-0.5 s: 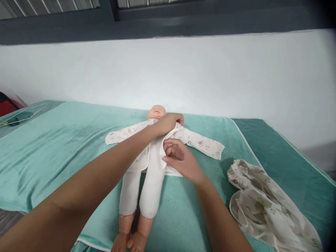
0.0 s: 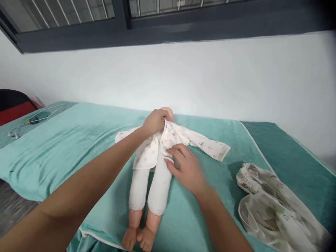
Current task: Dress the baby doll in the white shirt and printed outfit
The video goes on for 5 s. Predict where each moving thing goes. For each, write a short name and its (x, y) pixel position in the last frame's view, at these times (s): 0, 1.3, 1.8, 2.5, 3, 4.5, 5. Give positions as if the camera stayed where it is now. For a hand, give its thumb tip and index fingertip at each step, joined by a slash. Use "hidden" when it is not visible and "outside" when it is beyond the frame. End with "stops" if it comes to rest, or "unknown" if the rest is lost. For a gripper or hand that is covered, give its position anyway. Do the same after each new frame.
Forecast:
white long-sleeved baby shirt: (167, 142) (165, 143) (165, 145) (165, 143) (162, 142) (161, 144) (160, 145)
left hand: (165, 122)/(168, 123) (162, 121)/(162, 122) (165, 123)/(165, 121) (161, 120)/(163, 122) (141, 164)/(145, 165) (139, 168)/(141, 167) (134, 167)/(136, 161)
right hand: (168, 160)/(165, 153) (162, 164)/(163, 165) (160, 165)/(161, 165) (162, 163)/(166, 171) (159, 164)/(157, 162) (182, 168)/(184, 165) (187, 171)/(186, 161)

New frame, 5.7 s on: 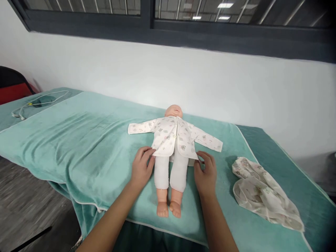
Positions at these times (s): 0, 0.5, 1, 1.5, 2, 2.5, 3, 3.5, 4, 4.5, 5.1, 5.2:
baby doll: (172, 154) (172, 154) (172, 154) (172, 154) (172, 154) (172, 154) (172, 154) (172, 154) (171, 146) (173, 126) (173, 133) (173, 133)
white long-sleeved baby shirt: (174, 137) (174, 134) (177, 132) (180, 126) (179, 124) (179, 124) (178, 123) (182, 125) (182, 117) stops
left hand: (152, 155)/(156, 150) (156, 142)/(157, 146) (149, 140)/(146, 133) (150, 143)/(155, 138) (155, 142)/(156, 140) (149, 143)/(150, 137) (150, 147)/(153, 135) (148, 147)/(151, 138) (164, 138)/(162, 131) (167, 126)/(164, 120) (139, 122)/(139, 121) (133, 123)/(133, 122)
right hand: (198, 161)/(195, 153) (191, 160)/(189, 153) (190, 157)/(189, 152) (198, 149)/(201, 148) (191, 155)/(191, 145) (186, 158)/(190, 144) (193, 155)/(195, 147) (199, 162)/(202, 150) unknown

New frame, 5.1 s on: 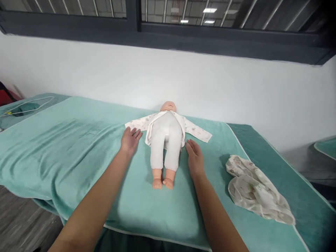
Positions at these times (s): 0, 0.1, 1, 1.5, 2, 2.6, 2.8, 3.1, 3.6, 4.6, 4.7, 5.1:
printed baby pants: (256, 190) (256, 190) (236, 182) (156, 173) (129, 170) (98, 219) hidden hidden (126, 203) (147, 197) (148, 193) (144, 184)
left hand: (131, 126)/(131, 125) (125, 128)/(125, 126) (152, 159)/(154, 154) (151, 169)/(147, 139) (134, 145)/(134, 131) (109, 128)/(123, 118) unknown
right hand: (187, 143)/(188, 139) (190, 149)/(191, 144) (234, 187)/(233, 181) (168, 175)/(168, 171) (150, 173)/(148, 146) unknown

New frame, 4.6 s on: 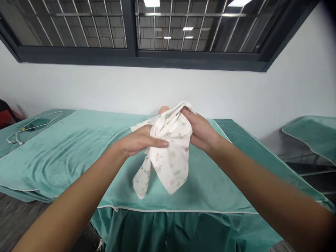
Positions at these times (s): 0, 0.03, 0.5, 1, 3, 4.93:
printed baby pants: (168, 147) (168, 146) (165, 145) (163, 145) (171, 167) (181, 165)
left hand: (168, 142)/(173, 133) (167, 139)/(172, 130) (164, 121)/(173, 124) (163, 120)/(168, 116) (174, 160)/(175, 159) (186, 152)/(184, 147)
right hand: (182, 106)/(170, 112) (183, 106)/(170, 112) (178, 114)/(163, 119) (170, 131)/(160, 136) (176, 163)/(174, 155) (188, 157)/(182, 154)

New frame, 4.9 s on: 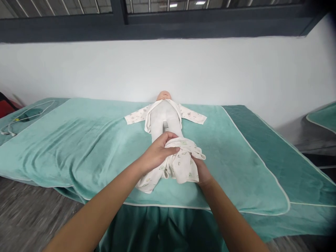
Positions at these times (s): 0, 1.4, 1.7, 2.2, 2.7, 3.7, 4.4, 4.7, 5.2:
printed baby pants: (176, 162) (167, 144) (163, 143) (164, 145) (166, 141) (161, 141) (159, 143) (163, 139) (161, 144)
left hand: (181, 148)/(181, 140) (170, 126)/(169, 123) (163, 122)/(163, 124) (162, 142)/(162, 140) (165, 124)/(162, 126) (169, 120)/(167, 129) (161, 113)/(161, 125) (161, 111)/(158, 124) (166, 130)/(165, 131)
right hand: (186, 152)/(179, 148) (181, 132)/(178, 131) (177, 129)/(178, 129) (180, 143)/(174, 136) (172, 126)/(172, 121) (172, 118)/(169, 126) (165, 130)/(164, 129) (159, 139)/(156, 130) (165, 127)/(161, 124)

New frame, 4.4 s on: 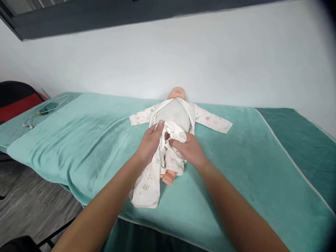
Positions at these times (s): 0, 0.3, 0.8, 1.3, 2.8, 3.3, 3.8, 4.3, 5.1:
printed baby pants: (160, 158) (164, 156) (162, 160) (160, 159) (173, 157) (165, 153) (165, 172) (155, 174) (157, 175)
left hand: (165, 120)/(164, 135) (165, 117)/(161, 134) (169, 144)/(169, 143) (166, 134)/(165, 130) (175, 153)/(176, 149) (162, 138)/(166, 137) (159, 171)/(161, 162) (139, 179)/(141, 177) (148, 174)/(150, 167)
right hand: (170, 141)/(169, 139) (159, 155)/(157, 141) (169, 138)/(166, 133) (161, 152)/(162, 129) (169, 140)/(167, 133) (162, 147)/(159, 140) (166, 153)/(165, 154) (159, 156)/(162, 155) (159, 157)/(166, 161)

